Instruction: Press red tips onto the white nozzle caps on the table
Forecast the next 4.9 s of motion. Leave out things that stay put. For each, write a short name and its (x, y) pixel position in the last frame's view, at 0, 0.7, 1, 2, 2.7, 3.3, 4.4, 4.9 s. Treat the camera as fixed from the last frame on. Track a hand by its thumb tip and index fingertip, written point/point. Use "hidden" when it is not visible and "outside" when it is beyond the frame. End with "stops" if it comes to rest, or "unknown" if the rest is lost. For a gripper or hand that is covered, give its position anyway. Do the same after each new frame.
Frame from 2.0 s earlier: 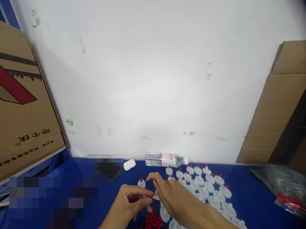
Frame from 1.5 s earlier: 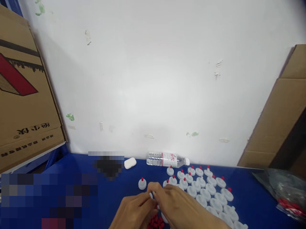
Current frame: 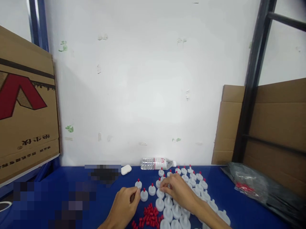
white nozzle cap: hidden hidden hidden (171, 185) (172, 186) (162, 177) (165, 196) (162, 198)
small red tip: hidden hidden hidden (138, 220) (146, 190) (153, 178) (156, 196) hidden
left hand: (141, 188)/(133, 203) (134, 224)/(139, 219) outside/(138, 222) (138, 227)/(136, 220) (149, 192)/(148, 193) (156, 180)/(155, 180) (162, 196)/(156, 203) (159, 190)/(153, 209)
right hand: (161, 187)/(160, 192) (173, 179)/(174, 185) (173, 186)/(173, 188) (172, 181)/(171, 186) (169, 188)/(165, 181) (155, 184)/(154, 168) (158, 191)/(161, 190) (159, 209)/(160, 196)

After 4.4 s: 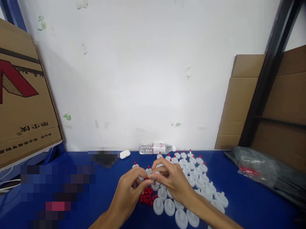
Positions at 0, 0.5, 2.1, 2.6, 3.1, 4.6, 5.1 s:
white nozzle cap: (156, 177) (153, 179) (164, 170) (163, 158) (171, 160) hidden hidden
small red tip: (148, 178) hidden (164, 165) (163, 154) hidden hidden hidden
left hand: (153, 178)/(148, 184) (150, 172)/(144, 189) unknown
right hand: (149, 173)/(153, 172) (149, 189)/(151, 178) (164, 169)/(164, 170) (165, 156)/(165, 157) (174, 154)/(173, 154) (168, 173)/(162, 170) (168, 173)/(160, 167)

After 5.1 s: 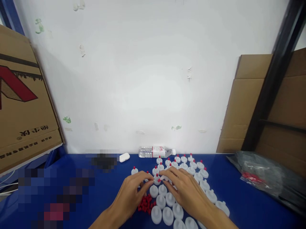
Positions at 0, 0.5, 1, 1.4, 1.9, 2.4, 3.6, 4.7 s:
small red tip: hidden (159, 182) (166, 173) (167, 177) stops
white nozzle cap: hidden hidden hidden hidden hidden (172, 176) (165, 180) (161, 183)
right hand: (167, 180)/(158, 173) (165, 181)/(161, 172) (169, 176)/(165, 175) (168, 177)/(164, 178) (170, 174)/(164, 174) (174, 169)/(171, 171) (169, 181)/(163, 182) (168, 189)/(161, 195)

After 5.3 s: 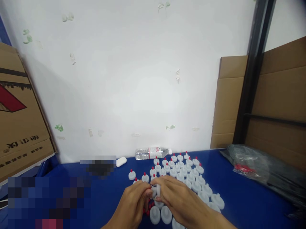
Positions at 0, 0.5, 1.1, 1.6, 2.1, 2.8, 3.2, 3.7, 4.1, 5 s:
white nozzle cap: (157, 190) (165, 166) (167, 174) (169, 178) stops
small red tip: (150, 188) (164, 158) hidden hidden hidden hidden hidden hidden hidden hidden
small red tip: hidden hidden hidden hidden hidden hidden hidden hidden (141, 180) (145, 186)
left hand: (149, 188)/(147, 207) (138, 178)/(138, 186) (141, 186)/(144, 191) (142, 188)/(144, 194) (140, 191)/(146, 196) unknown
right hand: (163, 196)/(157, 203) (171, 167)/(162, 164) (168, 173)/(167, 179) (168, 170)/(162, 169) (163, 178)/(157, 171) (165, 170)/(157, 169) (162, 177)/(156, 177) (160, 182)/(154, 180) (159, 188)/(152, 184) (158, 192)/(153, 184)

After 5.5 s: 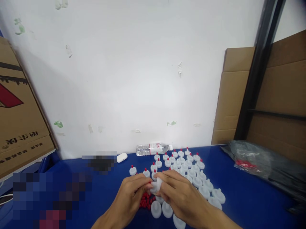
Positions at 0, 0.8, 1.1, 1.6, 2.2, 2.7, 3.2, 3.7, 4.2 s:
white nozzle cap: (157, 186) (154, 185) (135, 172) (126, 180) (125, 183) stops
small red tip: (149, 186) (135, 172) (132, 168) hidden hidden hidden hidden hidden (125, 177)
white nozzle cap: hidden hidden hidden hidden hidden hidden (167, 167) (164, 171) (159, 182)
small red tip: hidden hidden hidden hidden hidden (138, 195) (140, 174) (152, 180) hidden
left hand: (150, 181)/(153, 193) (151, 178)/(146, 190) (132, 161)/(126, 175) (130, 169)/(122, 177) (139, 194)/(135, 198) (138, 197)/(140, 199) (143, 176)/(143, 178) (151, 181)/(153, 179) (157, 188)/(158, 186)
right hand: (165, 189)/(160, 199) (156, 190)/(155, 192) (167, 165)/(167, 169) (171, 164)/(173, 174) (172, 160)/(169, 153) (170, 166)/(168, 151) (168, 171)/(161, 166) (168, 178)/(160, 181) (164, 186)/(162, 190)

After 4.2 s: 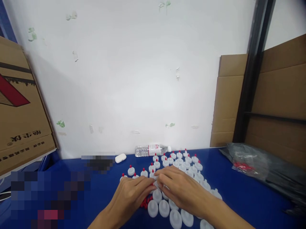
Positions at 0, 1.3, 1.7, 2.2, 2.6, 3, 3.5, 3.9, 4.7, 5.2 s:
white nozzle cap: (156, 181) (156, 187) (149, 175) (117, 173) (119, 179) hidden hidden hidden hidden (119, 179)
white nozzle cap: hidden hidden hidden hidden hidden hidden hidden (175, 178) (172, 176) (161, 176)
small red tip: hidden hidden hidden hidden hidden hidden hidden hidden (137, 183) (150, 176)
left hand: (154, 186)/(155, 184) (152, 183)/(148, 200) (143, 166)/(146, 177) (115, 167)/(117, 172) (121, 168)/(122, 172) (132, 178)/(134, 184) (135, 190)/(138, 194) (135, 186)/(138, 191) (135, 182)/(137, 185) (151, 176)/(152, 179)
right hand: (161, 184)/(159, 188) (165, 192)/(158, 195) (152, 190)/(153, 174) (175, 163)/(175, 168) (177, 163)/(173, 162) (176, 164)/(171, 164) (175, 161)/(173, 166) (173, 169)/(173, 176) (169, 177)/(167, 176) (167, 183)/(159, 185)

